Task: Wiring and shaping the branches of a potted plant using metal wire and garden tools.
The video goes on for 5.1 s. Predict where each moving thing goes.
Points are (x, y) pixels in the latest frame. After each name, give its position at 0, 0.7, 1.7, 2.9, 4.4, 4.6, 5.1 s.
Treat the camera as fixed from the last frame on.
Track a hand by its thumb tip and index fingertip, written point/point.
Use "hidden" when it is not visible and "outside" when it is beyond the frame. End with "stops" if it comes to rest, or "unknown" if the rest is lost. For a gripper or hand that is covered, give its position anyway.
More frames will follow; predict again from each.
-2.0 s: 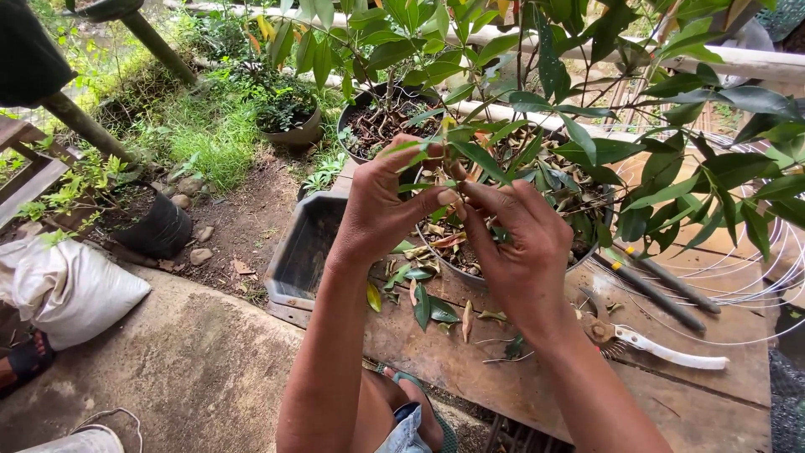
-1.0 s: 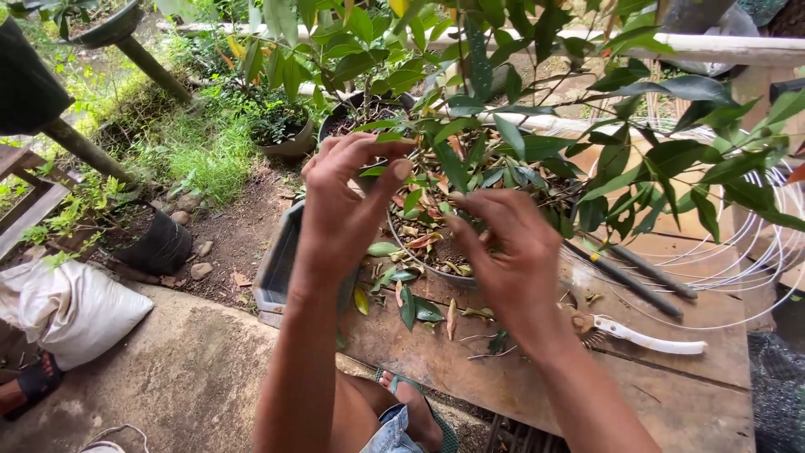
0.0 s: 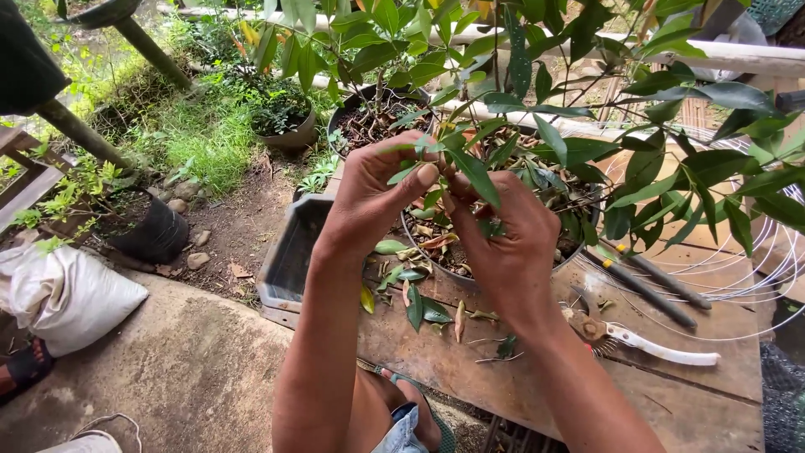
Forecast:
left hand: (439, 174)/(447, 164) (431, 177)/(453, 164) (432, 169)/(429, 165) (433, 177)/(443, 164) (442, 177)/(438, 170) (450, 181)/(438, 173) (452, 172)/(447, 172)
right hand: (447, 188)/(449, 179) (448, 195)/(447, 188) (450, 192)/(447, 178) (446, 183)/(458, 172) (456, 186)/(464, 191) (455, 183)/(463, 193) (457, 181)/(453, 190)

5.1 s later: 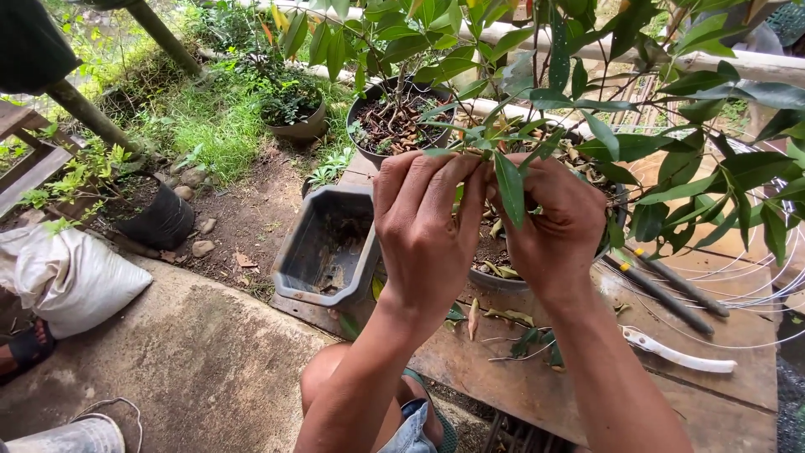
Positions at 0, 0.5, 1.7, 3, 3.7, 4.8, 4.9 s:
leafy plant in a round gray pot: (528, 189) (528, 189) (528, 189) (528, 189) (523, 187) (510, 203) (506, 201)
left hand: (487, 161)/(484, 160) (478, 177)/(476, 161) (487, 213)/(488, 191) (436, 152)/(435, 131) (428, 216)/(412, 197) (405, 185)/(420, 186) (413, 189)/(420, 177)
right hand: (489, 171)/(485, 180) (475, 189)/(496, 172) (476, 184)/(471, 179) (555, 229)/(559, 210) (620, 258)/(641, 234) (566, 288)/(580, 262) (551, 307)/(576, 297)

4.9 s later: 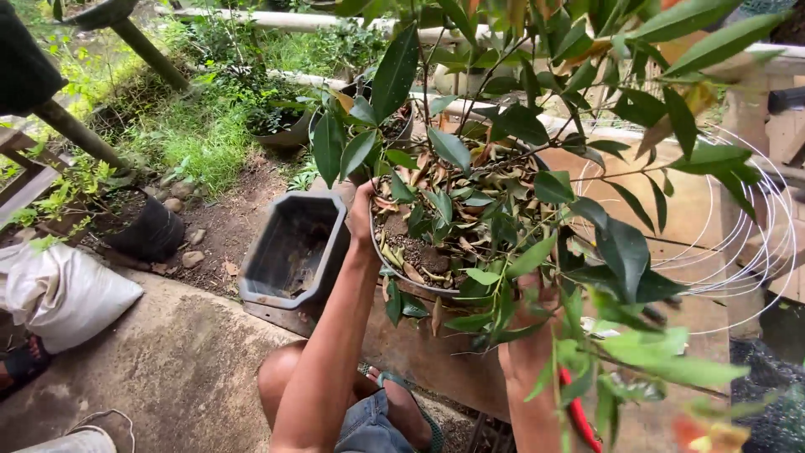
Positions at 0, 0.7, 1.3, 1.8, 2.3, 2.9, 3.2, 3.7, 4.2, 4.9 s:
left hand: (379, 194)/(386, 182) (377, 170)/(361, 138) (383, 168)/(380, 142) (334, 142)/(363, 151) (387, 183)/(378, 148) (371, 177)/(361, 150) (341, 241)/(342, 221) (364, 183)/(391, 175) (394, 198)/(387, 174) (384, 192)/(378, 167)
right hand: (512, 301)/(535, 290) (387, 306)/(387, 265) (388, 186)/(390, 171) (383, 180)/(390, 168) (384, 187)/(391, 163) (386, 257)/(387, 231) (407, 400)/(398, 382) (432, 382)/(425, 361) (396, 231)/(405, 190) (402, 223)/(406, 175)

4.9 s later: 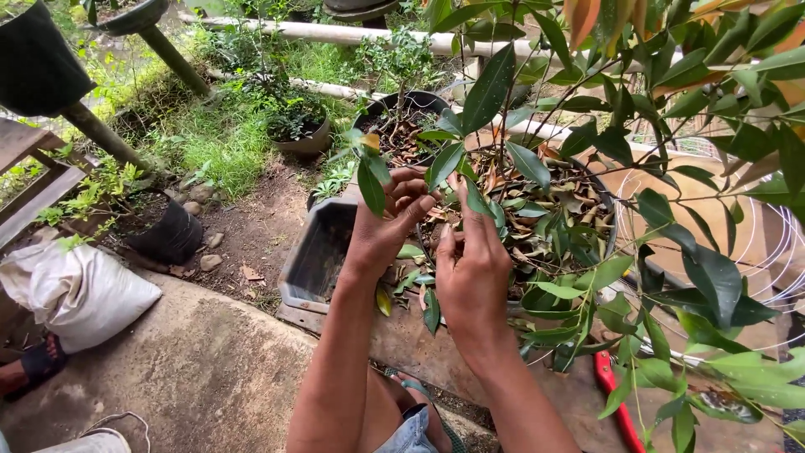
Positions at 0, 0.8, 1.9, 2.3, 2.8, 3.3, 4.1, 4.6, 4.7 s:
left hand: (434, 201)/(427, 175) (444, 208)/(437, 200) (422, 182)/(408, 162) (423, 174)/(423, 166) (410, 166)/(417, 162) (401, 173)/(411, 151) (419, 178)/(405, 156) (415, 151)/(396, 133) (404, 157)/(399, 146)
right hand: (454, 232)/(462, 184) (449, 297)/(449, 269) (443, 217)/(450, 182) (427, 195)/(434, 178) (425, 191)/(430, 182) (423, 189)/(429, 190) (437, 380)/(431, 359) (440, 336)/(436, 305) (430, 290)/(429, 257)

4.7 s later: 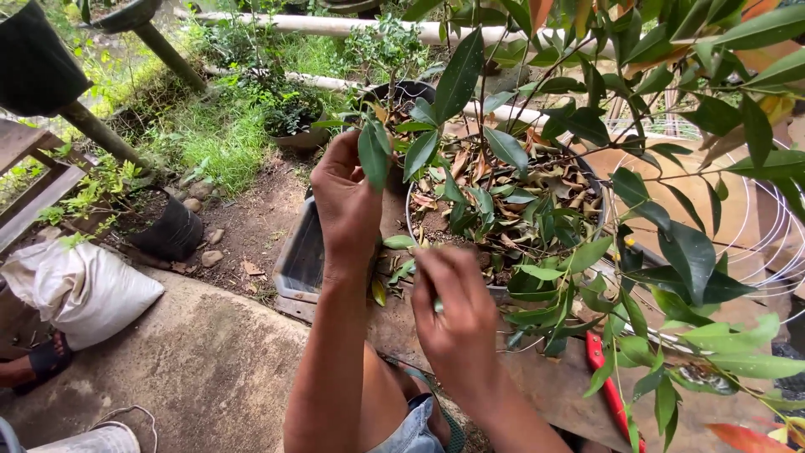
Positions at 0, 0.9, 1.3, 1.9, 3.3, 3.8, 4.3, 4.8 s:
left hand: (390, 146)/(385, 136) (392, 147)/(387, 148) (391, 165)/(373, 153) (384, 150)/(375, 145) (389, 205)/(379, 173) (417, 197)/(415, 180) (427, 200)/(445, 187) (435, 226)/(422, 208)
right hand: (418, 278)/(416, 246) (401, 172)/(411, 176) (396, 171)/(408, 177) (396, 164)/(408, 167) (484, 364)/(485, 345) (627, 310)/(618, 272) (601, 299)/(595, 276) (629, 216)/(608, 214)

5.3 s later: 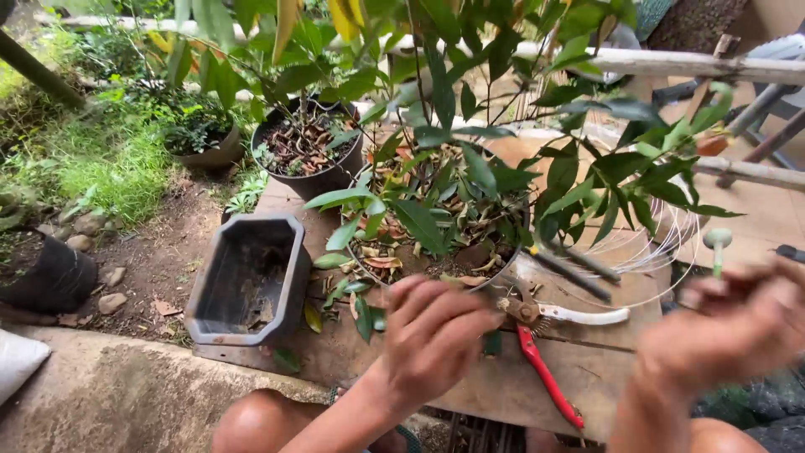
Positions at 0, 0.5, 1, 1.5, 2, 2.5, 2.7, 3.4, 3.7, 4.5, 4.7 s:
left hand: (482, 316)/(494, 317) (487, 172)/(511, 118) (453, 151)/(485, 96) (494, 129)/(518, 94) (515, 118)/(517, 105) (516, 109)/(519, 96) (516, 113)/(521, 98) (517, 119)/(529, 86) (512, 110)/(515, 92) (508, 109)/(510, 87) (501, 111)/(504, 88)
right hand: (791, 289)/(771, 265) (558, 180)/(556, 153) (569, 193)/(558, 172) (553, 140)/(545, 122) (563, 128)/(546, 115) (559, 104)/(545, 99) (553, 97)/(547, 97) (549, 82)/(541, 79) (537, 85)/(532, 80) (553, 90)/(535, 79) (545, 92)/(530, 77)

